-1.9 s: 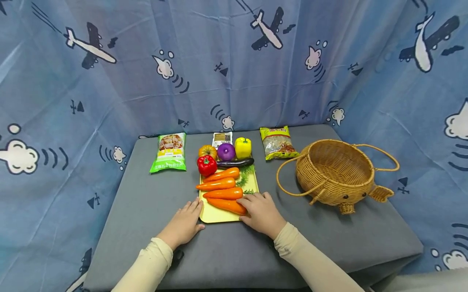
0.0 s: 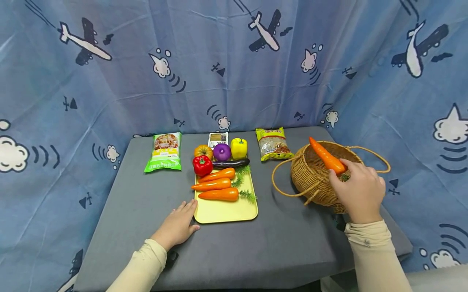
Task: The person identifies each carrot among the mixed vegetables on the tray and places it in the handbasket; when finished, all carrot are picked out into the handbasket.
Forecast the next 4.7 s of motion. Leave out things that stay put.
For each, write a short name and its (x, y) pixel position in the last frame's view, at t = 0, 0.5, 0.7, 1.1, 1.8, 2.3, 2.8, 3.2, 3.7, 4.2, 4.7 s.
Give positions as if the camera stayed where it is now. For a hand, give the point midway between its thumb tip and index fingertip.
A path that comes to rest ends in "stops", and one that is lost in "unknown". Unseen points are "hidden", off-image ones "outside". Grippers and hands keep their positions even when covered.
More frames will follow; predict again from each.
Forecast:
orange carrot with green leaves: (328, 157) (329, 166) (327, 167) (322, 174) hidden hidden hidden hidden hidden hidden hidden
orange carrot with green leaves: (221, 195) (221, 195) (221, 195) (221, 195) (221, 195) (221, 195) (220, 197) (226, 195) (260, 171) (316, 155) (329, 167)
right hand: (345, 164) (343, 170) (339, 171) (336, 173) (276, 164) (240, 188) (236, 197) (240, 198) (276, 176) (332, 159) (341, 172)

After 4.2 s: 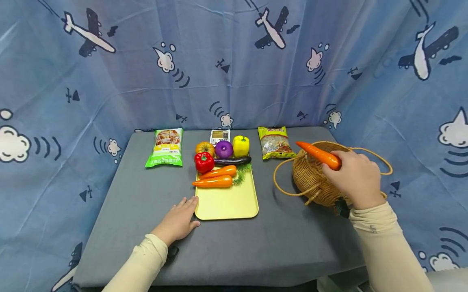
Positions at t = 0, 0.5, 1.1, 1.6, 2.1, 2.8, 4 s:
orange carrot with green leaves: (320, 155) (332, 167) (322, 173) hidden hidden hidden hidden
orange carrot with green leaves: (214, 182) (214, 182) (214, 182) (214, 182) (214, 182) (213, 184) (219, 199)
orange carrot with green leaves: (220, 172) (220, 172) (220, 172) (220, 172) (220, 172) (220, 172) (231, 178)
right hand: (335, 160) (344, 173) (336, 175) (311, 153) (255, 166) (232, 184) (242, 203)

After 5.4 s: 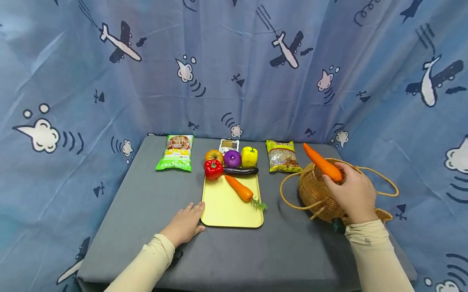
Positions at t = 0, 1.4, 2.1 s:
orange carrot with green leaves: (323, 163) (332, 190) (332, 190)
right hand: (335, 169) (286, 177) (243, 183)

